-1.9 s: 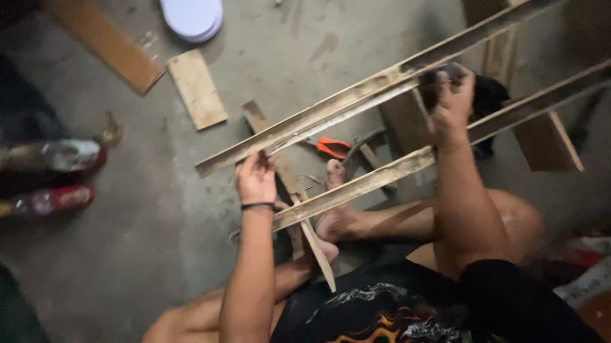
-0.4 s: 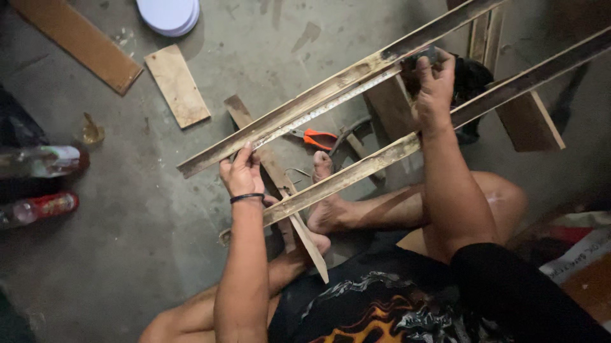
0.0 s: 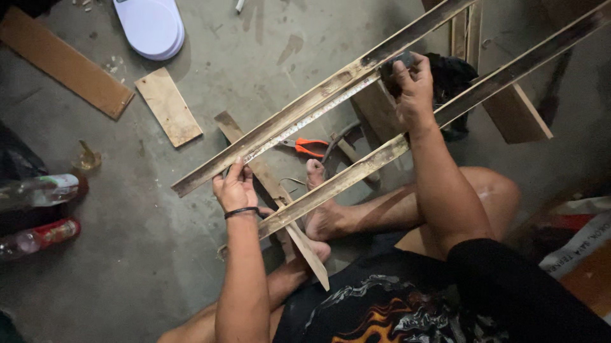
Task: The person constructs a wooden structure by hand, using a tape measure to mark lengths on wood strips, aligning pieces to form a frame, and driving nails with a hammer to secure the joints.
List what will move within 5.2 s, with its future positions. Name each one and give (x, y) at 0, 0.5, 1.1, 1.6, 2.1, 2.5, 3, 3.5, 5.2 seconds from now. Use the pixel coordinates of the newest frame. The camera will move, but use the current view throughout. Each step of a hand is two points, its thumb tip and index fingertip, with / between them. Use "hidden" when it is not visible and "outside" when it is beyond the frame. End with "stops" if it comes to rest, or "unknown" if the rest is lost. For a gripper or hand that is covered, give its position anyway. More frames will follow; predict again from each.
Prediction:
black and red tape measure: (399, 67) (396, 75) (451, 105) (431, 136) (433, 137) (430, 136) (426, 138) (418, 111) (401, 88)
left hand: (239, 160)/(226, 156) (236, 164)/(226, 158) (252, 205)/(243, 197) (273, 235)/(257, 239) (273, 226)/(258, 230) (273, 225)/(257, 232) (272, 227)/(255, 239) (254, 196)/(247, 189) (250, 193)/(254, 188)
right hand: (398, 63)/(404, 55) (396, 68)/(403, 55) (443, 112)/(439, 92) (427, 137)/(437, 126) (430, 140)/(440, 127) (427, 138)/(438, 124) (424, 142)/(437, 127) (410, 113)/(414, 98) unknown

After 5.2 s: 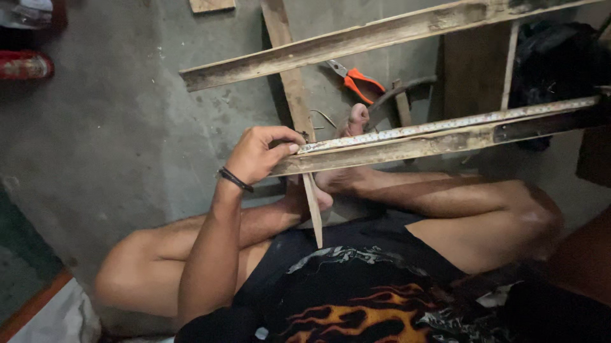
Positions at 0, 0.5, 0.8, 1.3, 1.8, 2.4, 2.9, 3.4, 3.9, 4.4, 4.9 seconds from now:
black and red tape measure: (605, 97) (590, 93) (605, 88) (604, 99) outside outside outside (606, 124) outside outside outside
left hand: (294, 147)/(300, 141) (295, 152)/(301, 146) (297, 154)/(303, 145) (297, 153)/(304, 144) (300, 159)/(306, 152) (302, 165)/(309, 160) (290, 166)/(295, 160) (278, 171)/(282, 163) (265, 121)/(254, 105) (259, 93)/(243, 74) (253, 89)/(244, 75)

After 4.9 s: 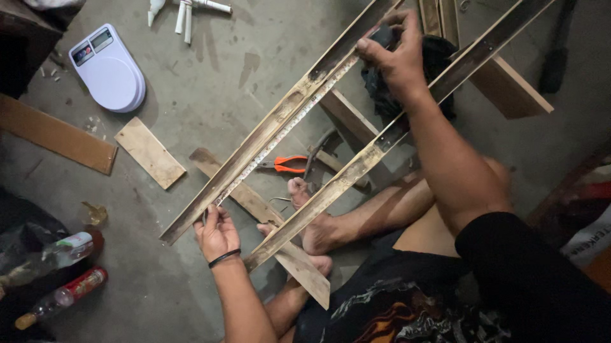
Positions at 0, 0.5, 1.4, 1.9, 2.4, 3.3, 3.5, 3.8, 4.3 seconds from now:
black and red tape measure: (381, 39) (359, 64) (351, 69) (353, 70) (353, 68) (350, 69) (359, 64) (352, 67) (349, 65)
right hand: (365, 44)/(388, 22) (343, 66)/(363, 48) (336, 73)/(353, 53) (337, 73)/(353, 54) (340, 65)/(354, 52) (338, 62)/(342, 51) (350, 52)/(351, 47) (347, 52)/(353, 45) (340, 72)/(354, 42)

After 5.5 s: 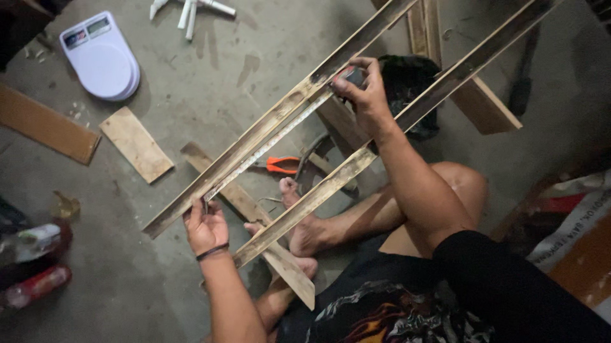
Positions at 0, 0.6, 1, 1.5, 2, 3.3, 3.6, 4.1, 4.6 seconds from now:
black and red tape measure: (350, 80) (348, 79) (352, 77) (341, 73) (324, 67) (340, 79) (338, 80) (330, 88) (319, 81)
left hand: (193, 202)/(189, 199) (194, 201)/(189, 197) (200, 199)/(194, 195) (189, 197)/(194, 194) (184, 185)/(190, 184) (204, 193)/(197, 190) (197, 194)/(193, 193) (195, 198)/(190, 197) (196, 194)/(194, 192)
right hand: (339, 82)/(352, 62) (335, 79)/(349, 60) (334, 71)/(348, 61) (337, 74)/(349, 63) (324, 75)/(338, 58) (330, 85)/(339, 62) (329, 84)/(336, 62) (333, 75)/(338, 57) (333, 62)/(335, 46)

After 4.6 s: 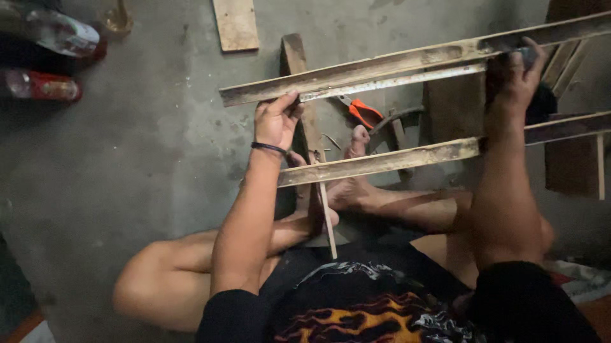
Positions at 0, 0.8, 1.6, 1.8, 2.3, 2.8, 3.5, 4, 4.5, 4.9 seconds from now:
black and red tape measure: (513, 63) (521, 76) (407, 139) (397, 183) (385, 212) (393, 201) (361, 198) (370, 169) (505, 117) (502, 122)
frame of bamboo strips and boards: (475, 103) (475, 103) (475, 103) (475, 103) (475, 103) (475, 103) (475, 103) (488, 72) (547, 93) (580, 106)
short pale wooden plank: (236, 22) (236, 22) (236, 22) (236, 22) (236, 22) (236, 22) hidden hidden hidden (237, 90)
left hand: (291, 94)/(290, 91) (322, 116)/(319, 105) (272, 101)/(267, 92) (191, 60)/(195, 74) (263, 49)/(237, 25) (268, 39)/(246, 26) (266, 32)/(259, 23) unknown
right hand: (517, 56)/(523, 43) (522, 71)/(550, 51) (418, 148)/(408, 125) (397, 186)/(388, 178) (369, 216)/(369, 204) (379, 205)/(379, 195) (350, 198)/(359, 177) (374, 144)/(357, 151) (502, 117)/(501, 119) (513, 99)/(515, 95)

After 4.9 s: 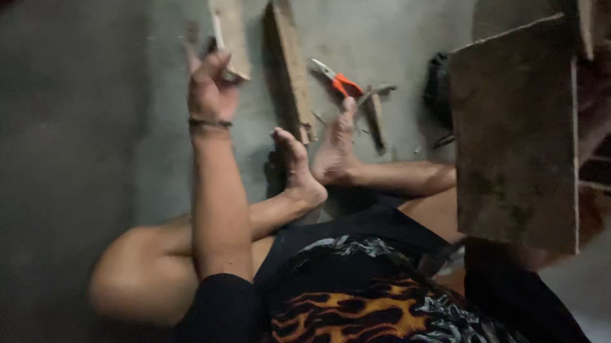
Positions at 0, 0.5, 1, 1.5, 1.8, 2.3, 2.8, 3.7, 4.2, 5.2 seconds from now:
black and red tape measure: (526, 102) (518, 108) (511, 113) hidden hidden hidden (513, 115) (382, 146) (372, 150) (359, 146)
frame of bamboo strips and boards: (544, 95) (478, 85) (457, 97) (545, 145) outside outside (493, 75) (465, 63) (470, 69) (463, 68)
short pale wooden plank: (229, 36) (219, 225) (381, 176) (486, 89) (591, 80) outside (559, 123) (255, 20) (321, 19) (423, 4)
left hand: (218, 57)/(208, 30) (195, 118)/(245, 86) (271, 121)/(283, 87) (472, 167)/(484, 127) outside outside (311, 48)/(329, 42) (134, 76)/(187, 46) (221, 65)/(197, 31) (305, 69)/(294, 54)
right hand: (543, 80)/(539, 77) (539, 76)/(526, 75) (553, 84)/(536, 83) (593, 117)/(571, 115) outside/(608, 148) outside/(609, 145) (509, 108)/(490, 112) (392, 126)/(366, 105) (377, 128)/(360, 118) (358, 127)/(344, 127)

